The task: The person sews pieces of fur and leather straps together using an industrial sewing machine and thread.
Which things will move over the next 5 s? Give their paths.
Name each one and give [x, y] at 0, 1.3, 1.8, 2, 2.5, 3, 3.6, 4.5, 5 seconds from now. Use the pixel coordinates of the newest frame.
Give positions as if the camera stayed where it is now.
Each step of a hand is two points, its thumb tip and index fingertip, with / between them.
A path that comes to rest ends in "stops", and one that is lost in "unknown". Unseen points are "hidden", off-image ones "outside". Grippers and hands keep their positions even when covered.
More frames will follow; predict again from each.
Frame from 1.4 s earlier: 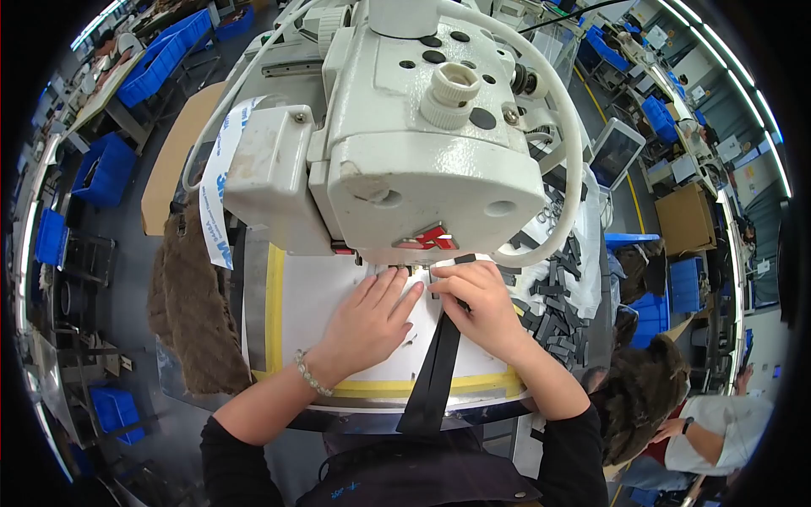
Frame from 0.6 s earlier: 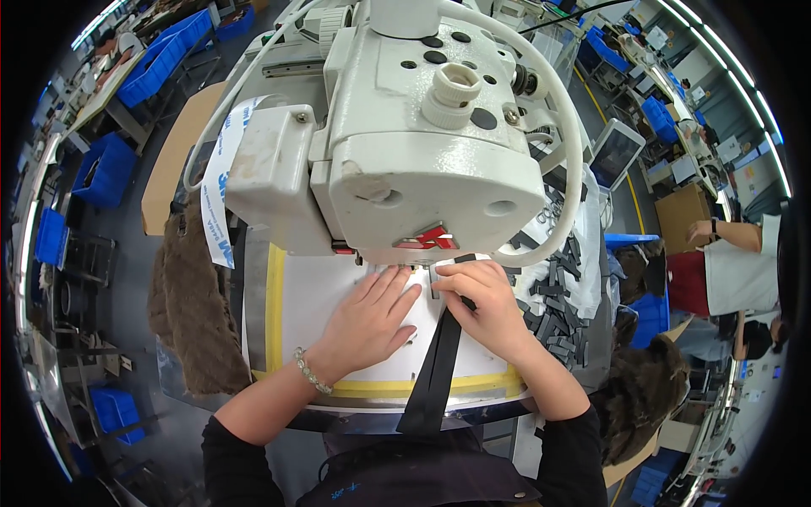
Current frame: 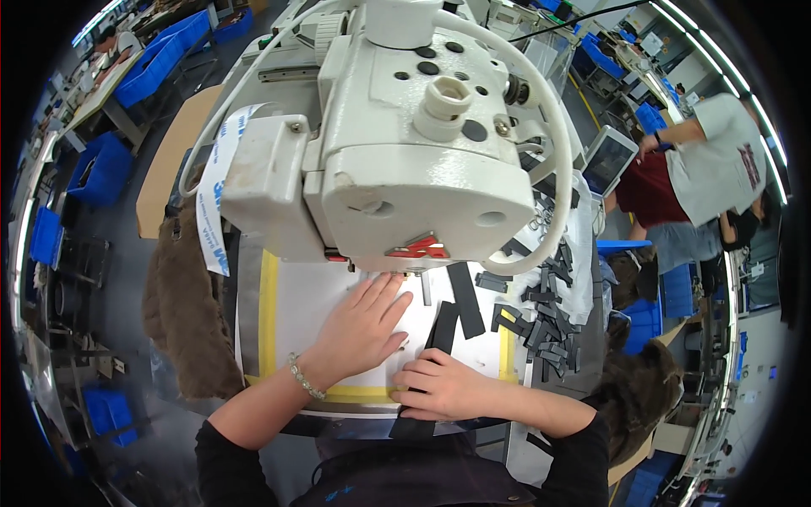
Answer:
long black leather straps: [428, 370] [519, 376] [506, 379] stops
brown fur strip: hidden hidden hidden hidden hidden [521, 257] [588, 397] [262, 376] [383, 403]
brown fur strips with black backing: hidden hidden hidden hidden hidden [521, 262] [584, 410] [258, 371] [315, 315]
left hand: [403, 336]/[408, 296] [445, 357]/[458, 322] [314, 444]/[326, 431] [297, 477]/[305, 465] [277, 504]/[282, 491] [277, 496]/[286, 484] [375, 490]/[382, 466] [248, 361]/[216, 323] [329, 392]/[329, 333]
right hand: [408, 407]/[402, 393] [493, 399]/[505, 396] [544, 225]/[550, 211] [492, 263]/[502, 243] [498, 263]/[485, 249] [529, 248]/[527, 249] [619, 376]/[614, 355] [307, 425]/[285, 405] [415, 453]/[393, 425]

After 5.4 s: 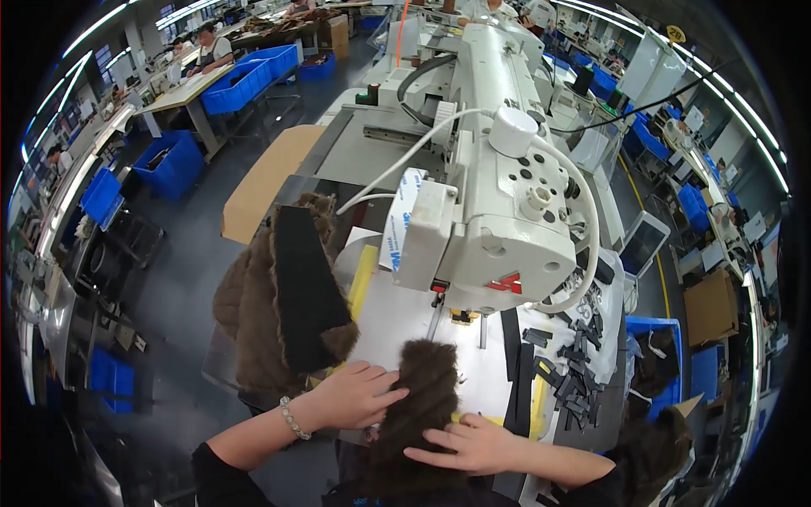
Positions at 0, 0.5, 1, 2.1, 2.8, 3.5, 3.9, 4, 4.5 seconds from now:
brown fur strip: [416, 412] [410, 415] [418, 412] [423, 382] stops
left hand: [381, 415]/[405, 394] [373, 426]/[412, 371] [381, 410]/[403, 373] [413, 333]/[422, 319] [407, 318]/[412, 312] [404, 321]/[403, 324] [402, 323]/[401, 325] [399, 322]/[401, 320] [403, 322]/[405, 318]
right hand: [457, 462]/[409, 447] [438, 428]/[409, 382] [428, 372]/[404, 341] [447, 344]/[440, 326] [449, 327]/[443, 314] [451, 328]/[444, 316] [451, 329]/[443, 315] [455, 327]/[445, 312] [455, 331]/[451, 321]

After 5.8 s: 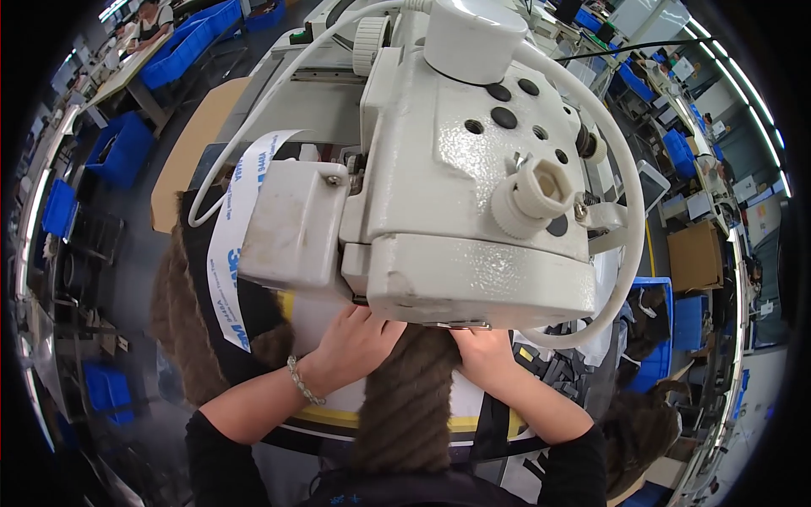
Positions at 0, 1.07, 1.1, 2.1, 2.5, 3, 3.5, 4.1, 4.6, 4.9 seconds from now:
brown fur strip: [409, 390] [411, 390] [412, 390] [412, 390] [416, 390] [413, 392] [397, 402] [410, 396] stops
left hand: [389, 327]/[391, 325] [390, 332]/[390, 329] [390, 332]/[390, 328] [384, 329]/[395, 317] [386, 331]/[390, 324] [374, 330]/[390, 315] [417, 339]/[438, 323] [417, 379]/[436, 347] [418, 409]/[443, 368] [420, 407]/[442, 371]
right hand: [454, 340]/[438, 315] [453, 336]/[440, 321] [453, 336]/[441, 322] [450, 337]/[435, 315] [452, 331]/[439, 306] [448, 340]/[440, 325] [428, 390]/[423, 366] [439, 401]/[433, 383] [510, 323]/[515, 316] [530, 328]/[528, 321]

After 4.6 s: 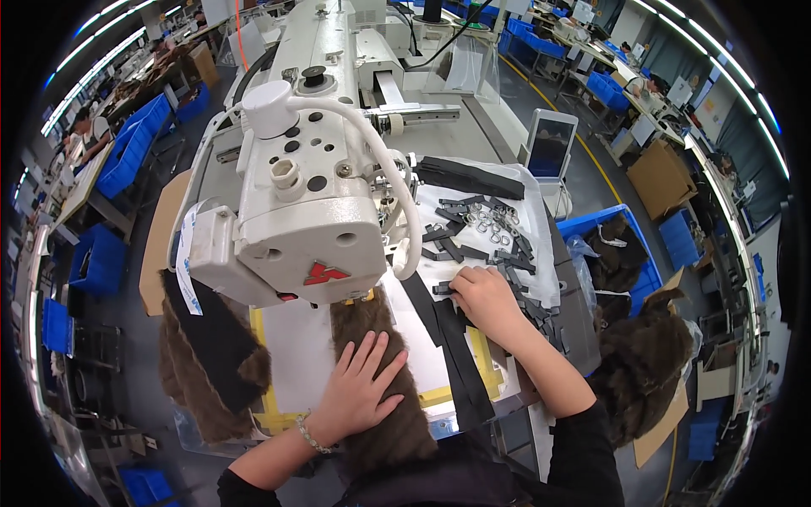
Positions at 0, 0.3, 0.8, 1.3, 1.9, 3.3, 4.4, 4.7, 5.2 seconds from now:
small black leather tab: [461, 279] [467, 280] [399, 436] [353, 396] [351, 395] [372, 304] [373, 309] [370, 309] [370, 316]
small metal D-ring: hidden hidden hidden [476, 219] [475, 234] [404, 302] [406, 302] [403, 305] [374, 319]
left hand: [400, 399]/[405, 355] [400, 397]/[405, 357] [390, 435]/[399, 430] [376, 388]/[377, 382] [371, 384]/[372, 378] [368, 338]/[362, 310] [369, 336]/[362, 312] [360, 330]/[357, 302] [360, 325]/[355, 310]
right hand: [457, 298]/[458, 290] [476, 296]/[471, 290] [406, 427]/[406, 421] [483, 229]/[480, 216] [477, 245]/[473, 238] [388, 302]/[379, 295] [388, 309]/[385, 302] [382, 311]/[379, 304] [380, 321]/[376, 314]

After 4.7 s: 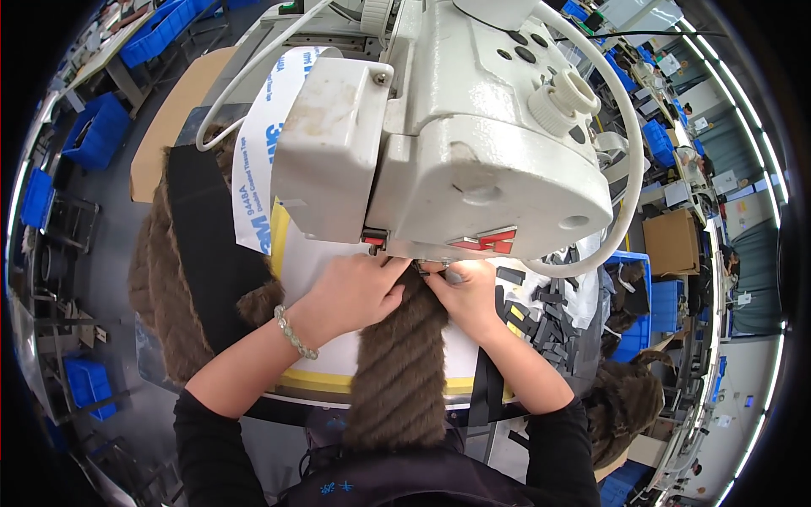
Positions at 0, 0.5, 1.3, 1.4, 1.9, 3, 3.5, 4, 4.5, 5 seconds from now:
small metal D-ring: [452, 275] [417, 281] [418, 278] [418, 278] [419, 277] [417, 264] [417, 267] [418, 265] [414, 267] [411, 268]
left hand: [397, 288]/[404, 256] [396, 282]/[397, 263] [417, 296]/[398, 267] [417, 296]/[398, 267] [414, 299]/[393, 273] [402, 292]/[394, 271] [398, 280]/[403, 255] [394, 282]/[389, 270] [397, 275]/[393, 269] [401, 278]/[393, 262]
right hand: [426, 274]/[426, 265] [422, 285]/[424, 276] [419, 293]/[422, 285] [419, 295]/[423, 287] [422, 291]/[422, 285] [425, 273]/[428, 266] [424, 273]/[424, 265] [425, 276]/[422, 270] [426, 269]/[427, 262] [423, 274]/[422, 263]

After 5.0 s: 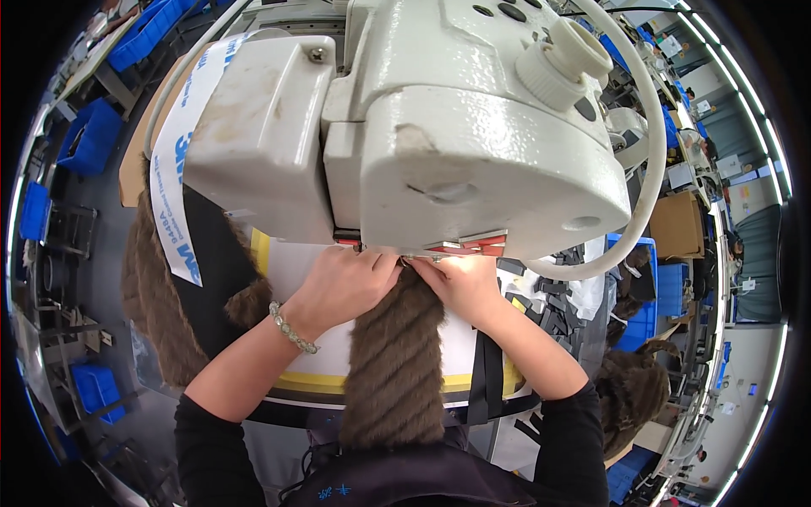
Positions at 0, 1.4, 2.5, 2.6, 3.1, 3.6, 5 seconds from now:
left hand: [394, 271]/[385, 255] [398, 271]/[384, 256] [393, 272]/[381, 252] [392, 273]/[384, 255] [390, 268]/[383, 259] [388, 272]/[385, 261] [377, 275]/[392, 256]

